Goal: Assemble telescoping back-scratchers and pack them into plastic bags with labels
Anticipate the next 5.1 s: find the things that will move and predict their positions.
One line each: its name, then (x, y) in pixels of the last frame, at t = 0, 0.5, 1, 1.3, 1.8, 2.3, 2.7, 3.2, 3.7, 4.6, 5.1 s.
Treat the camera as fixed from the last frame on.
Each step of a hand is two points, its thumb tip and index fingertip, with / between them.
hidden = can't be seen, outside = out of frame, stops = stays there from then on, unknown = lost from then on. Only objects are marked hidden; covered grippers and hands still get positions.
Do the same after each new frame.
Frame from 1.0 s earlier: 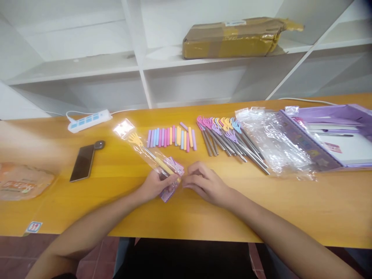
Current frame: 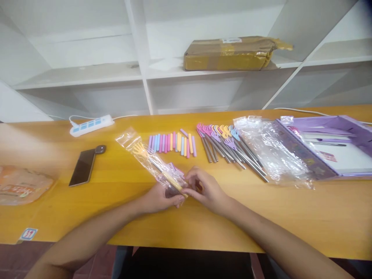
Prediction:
yellow back-scratcher in clear plastic bag: (156, 167) (161, 167) (165, 170) (167, 171) (168, 199) (173, 219) (173, 220) (177, 221) (181, 220) (182, 216) (181, 216)
small pink and white label card: hidden hidden hidden hidden hidden hidden hidden (176, 181) (183, 166) (189, 170) (208, 162)
left hand: (186, 197)/(181, 200) (186, 201)/(185, 187) (186, 204)/(184, 202) (183, 201)/(185, 195) (158, 158)/(158, 159) (170, 170)/(166, 162) (170, 174)/(169, 168) (174, 175)/(174, 165) (177, 181)/(174, 171) (177, 186)/(176, 175) (179, 184)/(180, 164)
right hand: (182, 190)/(187, 184) (181, 196)/(179, 204) (184, 194)/(179, 214) (185, 196)/(182, 213) (183, 236)/(195, 235) (177, 189)/(179, 180) (182, 176)/(186, 181) (187, 182)/(188, 184) (193, 169)/(198, 174) (192, 172)/(196, 175) (202, 166)/(199, 171)

